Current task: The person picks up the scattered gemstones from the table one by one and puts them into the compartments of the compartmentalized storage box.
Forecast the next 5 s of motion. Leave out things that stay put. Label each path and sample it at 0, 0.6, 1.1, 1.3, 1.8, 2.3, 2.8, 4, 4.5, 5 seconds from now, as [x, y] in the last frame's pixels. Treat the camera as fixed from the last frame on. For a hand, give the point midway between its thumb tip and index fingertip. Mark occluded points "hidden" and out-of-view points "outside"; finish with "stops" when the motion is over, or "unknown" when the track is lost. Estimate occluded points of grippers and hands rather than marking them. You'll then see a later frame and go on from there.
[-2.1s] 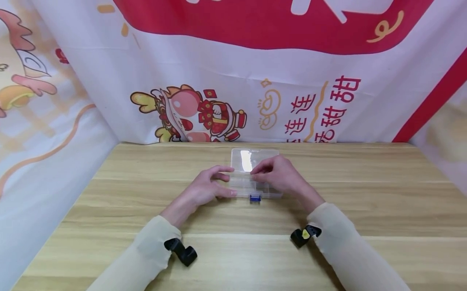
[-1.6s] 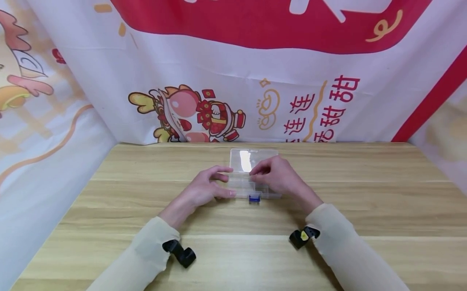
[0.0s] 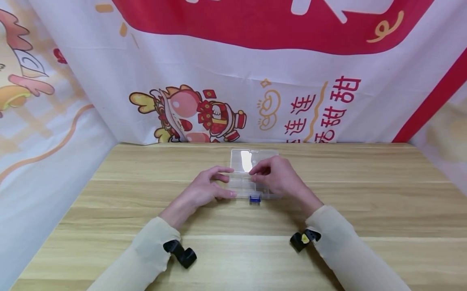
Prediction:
small brown gemstone: hidden [297, 193] [297, 193] [297, 193] [297, 193] [294, 191] [290, 178] [264, 168] [258, 170] [253, 171]
right hand: [247, 177] [267, 169] [284, 177] [289, 183] [293, 193] [291, 190] [286, 177] [262, 169] [255, 170] [250, 172]

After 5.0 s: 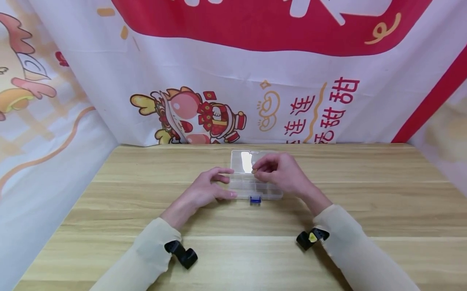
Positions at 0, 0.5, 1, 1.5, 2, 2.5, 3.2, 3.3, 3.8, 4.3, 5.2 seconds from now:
small brown gemstone: [253, 171] [251, 172] [250, 172] [249, 172] [246, 173] [244, 172] [241, 176] [241, 176] [241, 178] stops
right hand: [251, 173] [248, 173] [248, 173] [247, 172] [243, 173] [241, 173] [238, 177] [238, 177] stops

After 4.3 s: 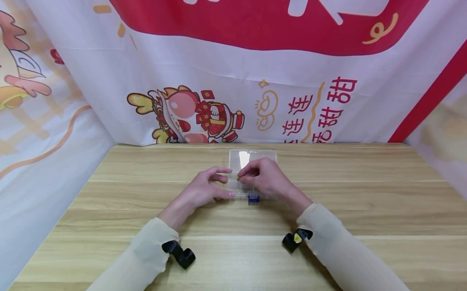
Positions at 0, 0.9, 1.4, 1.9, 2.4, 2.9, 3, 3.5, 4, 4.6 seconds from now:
right hand: [236, 179] [235, 180] [236, 180] [235, 179] [241, 173] [257, 166] [260, 165] [284, 169] [296, 184] [302, 195]

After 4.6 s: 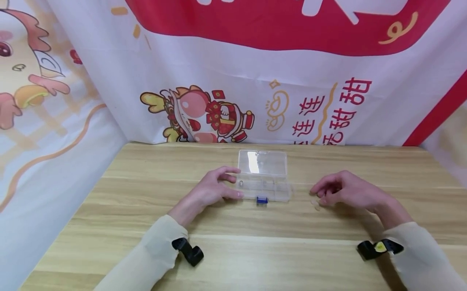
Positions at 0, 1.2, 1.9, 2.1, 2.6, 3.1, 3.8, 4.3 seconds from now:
small clear gemstone: [317, 198] [320, 200] [319, 201] [318, 201] [312, 189] [309, 183] [304, 181] [295, 179]
right hand: [312, 197] [314, 200] [314, 201] [314, 201] [309, 190] [305, 183] [300, 182] [292, 181]

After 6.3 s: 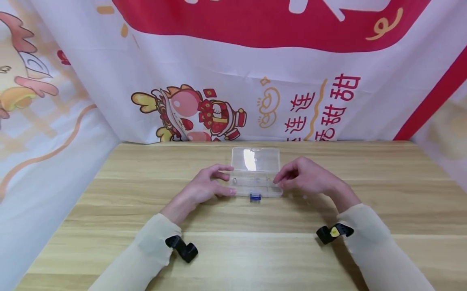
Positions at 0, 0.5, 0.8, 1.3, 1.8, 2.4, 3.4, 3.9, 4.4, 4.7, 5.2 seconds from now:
small clear gemstone: [305, 197] [305, 197] [305, 197] [305, 197] [305, 197] [305, 197] [303, 196] [300, 192] [298, 184] [297, 182] [294, 182]
right hand: [274, 185] [274, 187] [275, 188] [274, 189] [275, 188] [296, 190] [298, 195] [296, 192] [295, 184] [294, 183] [291, 183]

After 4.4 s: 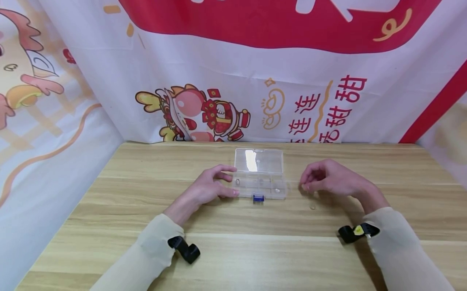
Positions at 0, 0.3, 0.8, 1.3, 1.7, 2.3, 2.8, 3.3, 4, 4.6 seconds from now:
small clear gemstone: [302, 186] [301, 184] [298, 184] [293, 181] [286, 180] [283, 179] [278, 179] [275, 180] [271, 182] [269, 184]
right hand: [299, 186] [298, 185] [294, 185] [288, 182] [283, 182] [278, 180] [274, 181] [272, 182] [267, 183] [266, 185]

